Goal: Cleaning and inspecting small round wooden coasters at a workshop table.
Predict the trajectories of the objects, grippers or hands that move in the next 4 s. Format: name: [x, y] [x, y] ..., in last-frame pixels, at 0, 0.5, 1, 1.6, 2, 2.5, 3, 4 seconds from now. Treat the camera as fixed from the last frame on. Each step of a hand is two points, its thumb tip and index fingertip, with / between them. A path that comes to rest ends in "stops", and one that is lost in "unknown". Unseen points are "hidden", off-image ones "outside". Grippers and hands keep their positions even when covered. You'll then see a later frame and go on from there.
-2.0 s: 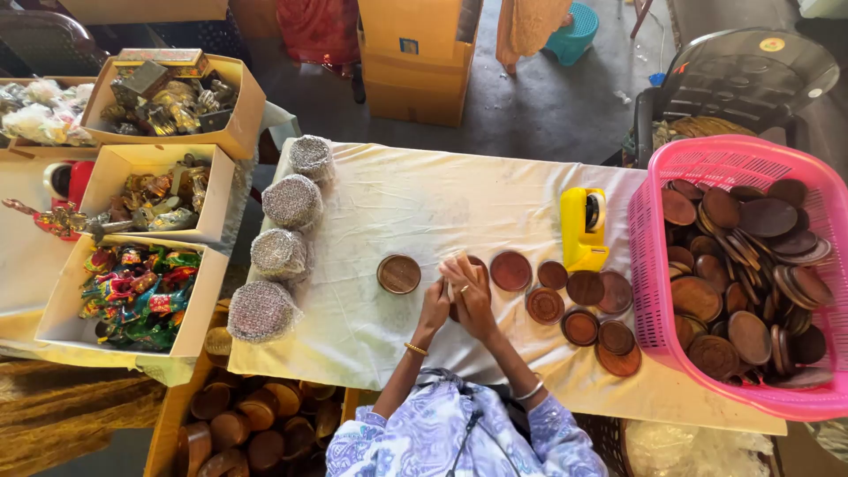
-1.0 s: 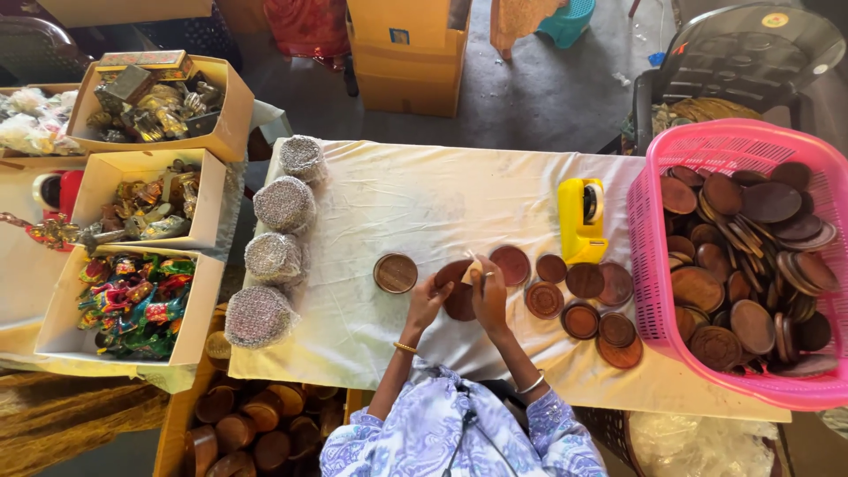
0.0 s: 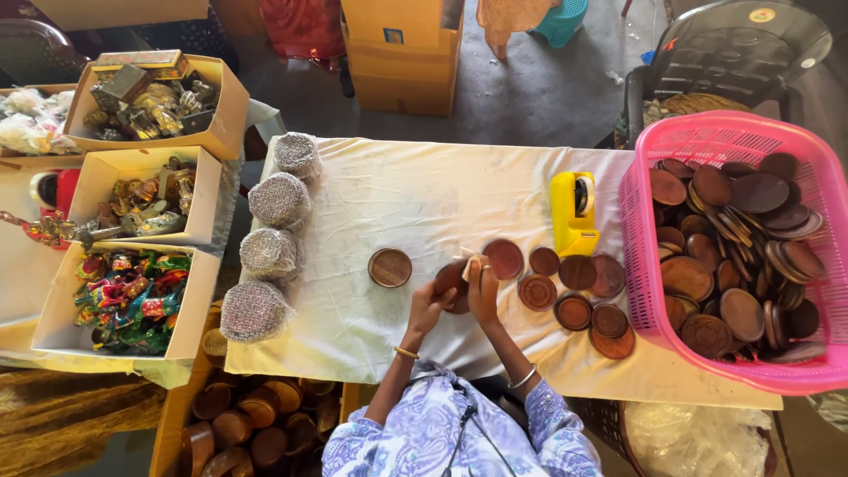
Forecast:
small cream polishing cloth: [470, 264] [440, 268] [455, 262] [452, 259] [437, 265] [447, 259] [446, 261] [438, 260]
left hand: [454, 289]/[452, 282] [438, 274]/[458, 273] [432, 281]/[446, 289] [433, 283]/[447, 295] [430, 273]/[446, 265] [441, 276]/[457, 280] [429, 272]/[450, 288] [433, 274]/[446, 292]
right hand: [475, 261]/[467, 263] [444, 286]/[440, 260] [455, 273]/[460, 246] [446, 278]/[450, 249] [438, 296]/[436, 267] [448, 273]/[443, 250] [447, 277]/[445, 251] [441, 279]/[438, 254]

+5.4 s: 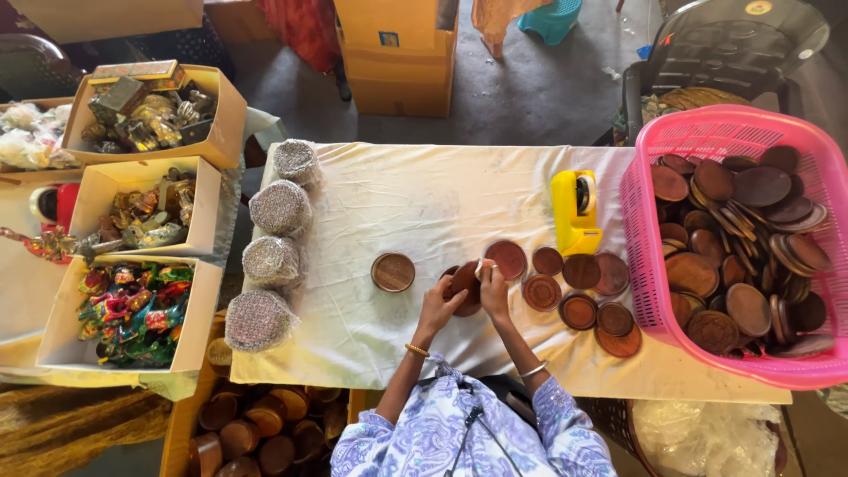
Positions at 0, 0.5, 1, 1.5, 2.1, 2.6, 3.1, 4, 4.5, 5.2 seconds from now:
round dark wooden coaster: [462, 280] [452, 281] [467, 275] [467, 271] [452, 249] [437, 254] [452, 291] [449, 277] [444, 248] [447, 257]
small cream polishing cloth: [482, 268] [460, 262] [485, 275] [470, 250] [477, 253] [453, 258] [456, 265] [465, 265] stops
left hand: [466, 290]/[460, 278] [455, 292]/[454, 268] [469, 283]/[463, 266] [472, 284]/[472, 274] [441, 257]/[452, 252] [428, 258]/[439, 258] [445, 276]/[452, 279] [440, 267]/[447, 273] [442, 256]/[444, 255] [434, 253]/[444, 255]
right hand: [486, 261]/[479, 262] [466, 260]/[457, 253] [489, 263]/[475, 260] [469, 260]/[465, 246] [459, 266]/[483, 238] [446, 268]/[444, 252] [475, 256]/[447, 266] [474, 253]/[451, 258] [470, 265]/[457, 246] [448, 276]/[464, 246]

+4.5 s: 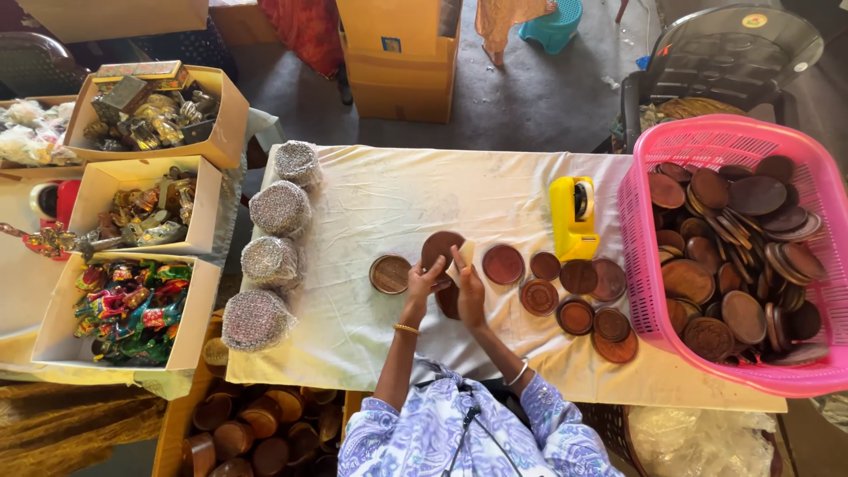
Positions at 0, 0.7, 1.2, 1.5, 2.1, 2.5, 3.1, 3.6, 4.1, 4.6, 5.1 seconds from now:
round dark wooden coaster: [443, 250] [445, 259] [457, 303] [445, 270] [451, 295] [445, 266] [452, 264] [448, 270] [450, 291] [456, 287] [453, 258]
small cream polishing cloth: [462, 258] [466, 262] [452, 275] [458, 264] [455, 272] [463, 261] [474, 257] [464, 256] [463, 270] stops
left hand: [441, 258]/[443, 257] [432, 255]/[442, 257] [456, 283]/[462, 291] [430, 258]/[441, 262] [445, 273]/[451, 286] [433, 261]/[441, 258] [440, 260]/[452, 263] [433, 259]/[444, 271] [443, 273]/[450, 286] [443, 276]/[449, 282] [444, 263]/[454, 268]
right hand: [468, 267]/[455, 248] [446, 278]/[462, 248] [477, 261]/[442, 274] [459, 265]/[453, 248] [473, 259]/[444, 267] [460, 266]/[455, 251] [468, 266]/[468, 242] [472, 265]/[462, 243] [477, 260]/[450, 261] [469, 272]/[461, 260] [458, 275]/[478, 243]

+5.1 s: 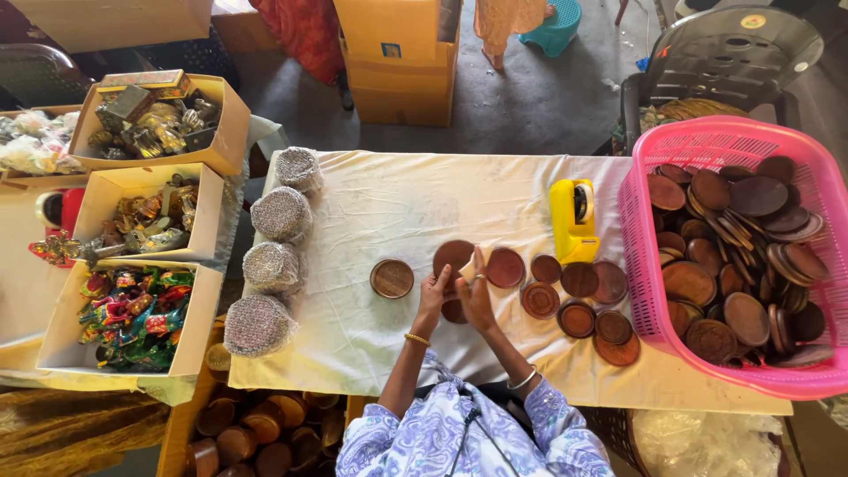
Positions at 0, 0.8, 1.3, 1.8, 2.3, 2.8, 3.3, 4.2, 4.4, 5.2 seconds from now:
round dark wooden coaster: [454, 261] [449, 278] [458, 280] [450, 266] [459, 293] [432, 273] [445, 273] [450, 267] [443, 268] [448, 279]
small cream polishing cloth: [470, 269] [469, 267] [475, 270] [467, 267] [467, 272] [444, 275] [428, 278] [433, 266] [454, 258] [441, 266]
left hand: [446, 266]/[456, 270] [437, 270]/[445, 271] [454, 281]/[461, 282] [445, 269]/[451, 269] [454, 292]/[459, 295] [434, 270]/[429, 251] [428, 267]/[451, 256] [422, 263]/[453, 247] [414, 262]/[451, 251] [422, 271]/[459, 267]
right hand: [460, 277]/[479, 245] [469, 273]/[463, 264] [489, 267]/[469, 252] [471, 269]/[468, 249] [474, 273]/[461, 266] [448, 291]/[469, 258] [434, 290]/[430, 274] [432, 284]/[427, 259] [453, 269]/[449, 248] [441, 286]/[439, 262]

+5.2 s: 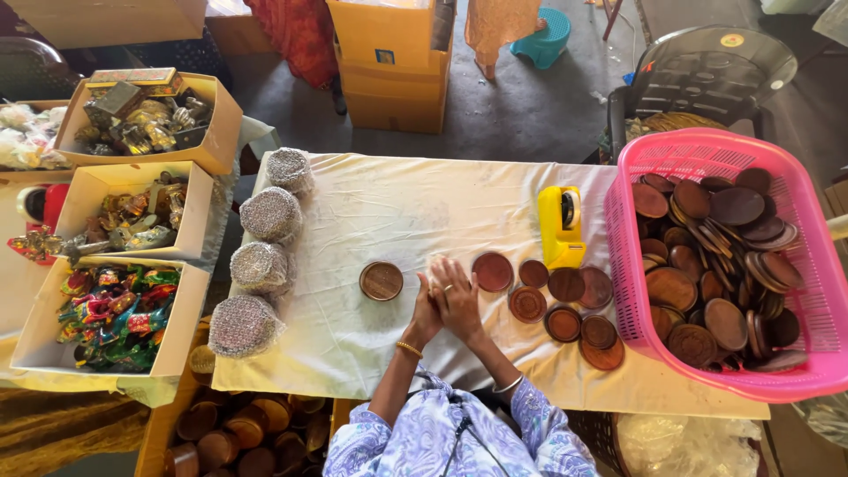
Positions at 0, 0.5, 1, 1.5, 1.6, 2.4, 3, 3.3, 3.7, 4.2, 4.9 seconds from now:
round dark wooden coaster: [443, 281] [441, 299] [443, 309] [454, 299] [453, 302] [441, 313] [442, 299] [449, 293] [448, 302] [446, 290] [446, 297]
small cream polishing cloth: [436, 268] [431, 287] [436, 292] [441, 297] [435, 295] [442, 295] [456, 281] [431, 292] [437, 293] [465, 287] [462, 284]
left hand: [417, 273]/[454, 269] [419, 287]/[453, 287] [431, 301]/[455, 291] [422, 298]/[454, 286] [425, 297]/[454, 287] [449, 339]/[449, 321] [454, 309]/[443, 300] [450, 310]/[450, 305] [446, 312]/[444, 306] [447, 296]/[440, 295] [444, 306]/[441, 296]
right hand: [435, 287]/[434, 264] [438, 306]/[432, 285] [457, 316]/[451, 295] [447, 324]/[438, 300] [445, 320]/[436, 299] [444, 293]/[440, 286] [451, 272]/[456, 279] [435, 294]/[439, 281] [436, 295]/[435, 286] [468, 282]/[462, 282] [465, 279]/[457, 275]

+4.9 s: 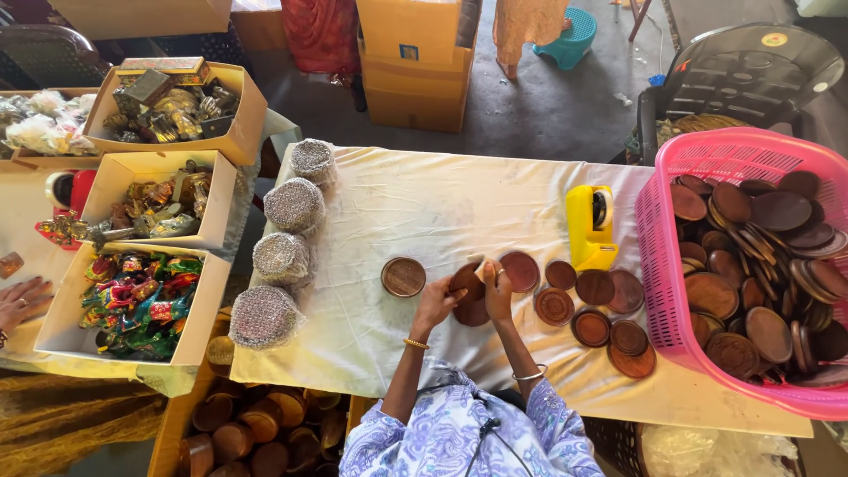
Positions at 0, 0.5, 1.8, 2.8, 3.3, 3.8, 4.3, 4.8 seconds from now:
round dark wooden coaster: [468, 282] [464, 275] [468, 282] [473, 273] [467, 282] [467, 274] [471, 271] [449, 270]
small cream polishing cloth: [485, 269] [484, 269] [485, 269] [487, 275] [472, 262] [481, 276] [441, 264] [456, 257]
left hand: [466, 290]/[463, 281] [459, 277]/[455, 268] [473, 290]/[470, 274] [480, 286]/[471, 280] [472, 295]/[469, 282] [475, 288]/[467, 278] [443, 268]/[466, 263] [431, 265]/[456, 265]
right hand: [488, 264]/[480, 260] [485, 268]/[493, 261] [489, 268]/[493, 260] [492, 265]/[479, 266] [479, 267]/[475, 251] [488, 272]/[474, 273] [443, 283]/[438, 260] [461, 267]/[462, 246]

